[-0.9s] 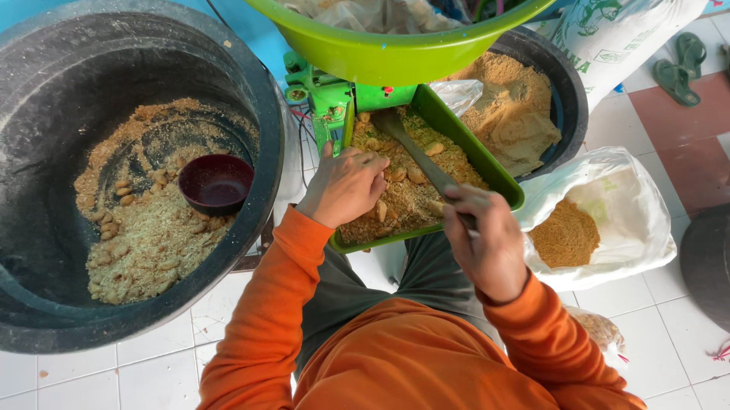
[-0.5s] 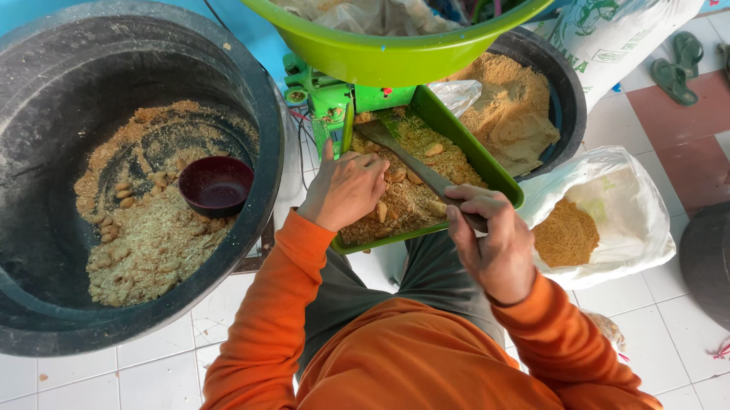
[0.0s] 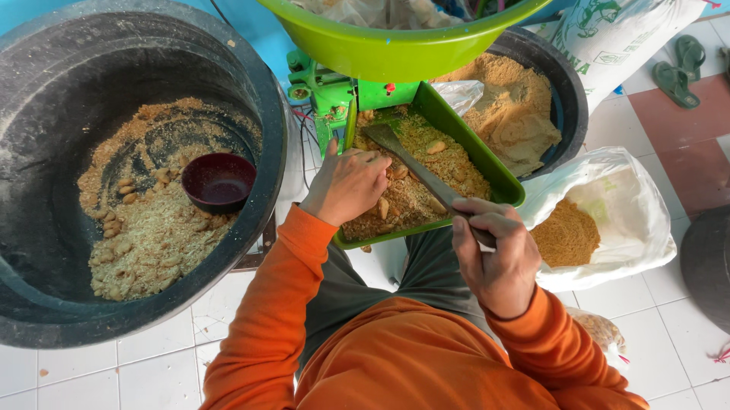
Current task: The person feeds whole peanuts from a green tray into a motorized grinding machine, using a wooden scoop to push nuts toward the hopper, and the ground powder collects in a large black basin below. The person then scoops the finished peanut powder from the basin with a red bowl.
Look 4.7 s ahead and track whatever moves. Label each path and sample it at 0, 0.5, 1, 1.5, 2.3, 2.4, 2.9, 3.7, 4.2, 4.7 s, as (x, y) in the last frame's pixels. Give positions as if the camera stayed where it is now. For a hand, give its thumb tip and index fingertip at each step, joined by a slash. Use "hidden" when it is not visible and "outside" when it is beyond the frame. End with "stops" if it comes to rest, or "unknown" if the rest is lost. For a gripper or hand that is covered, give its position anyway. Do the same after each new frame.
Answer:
long wooden scoop: (425, 178) (418, 153) (543, 154) (469, 164) (446, 155) (445, 158) (418, 153) (544, 169) (436, 149) (553, 177)
left hand: (381, 173)/(384, 166) (380, 175)/(385, 164) (378, 176)/(385, 165) (379, 177)/(386, 164) (380, 179)/(384, 168) (380, 179)/(384, 166) (381, 180)/(382, 172) (389, 180)/(390, 167) (387, 178)/(384, 164) (416, 176)/(412, 174)
right hand: (451, 210)/(476, 210) (434, 198)/(450, 193) (588, 150)/(627, 128) (500, 195)/(523, 195) (475, 189)/(494, 182) (474, 195)/(494, 190) (437, 192)/(451, 188) (595, 182)/(635, 167) (455, 184)/(468, 179) (636, 213)/(658, 213)

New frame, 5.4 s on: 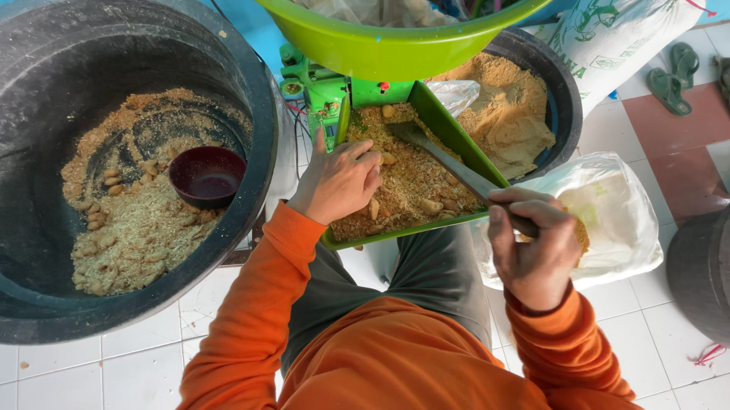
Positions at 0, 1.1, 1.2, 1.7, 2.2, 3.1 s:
long wooden scoop: (461, 171) (477, 164) (470, 155) (448, 130) (431, 156) (422, 162)
right hand: (488, 200)/(518, 201) (516, 184)/(550, 191) (510, 175)/(544, 184) (472, 140)/(501, 136) (455, 188)/(473, 185) (451, 207)/(465, 200)

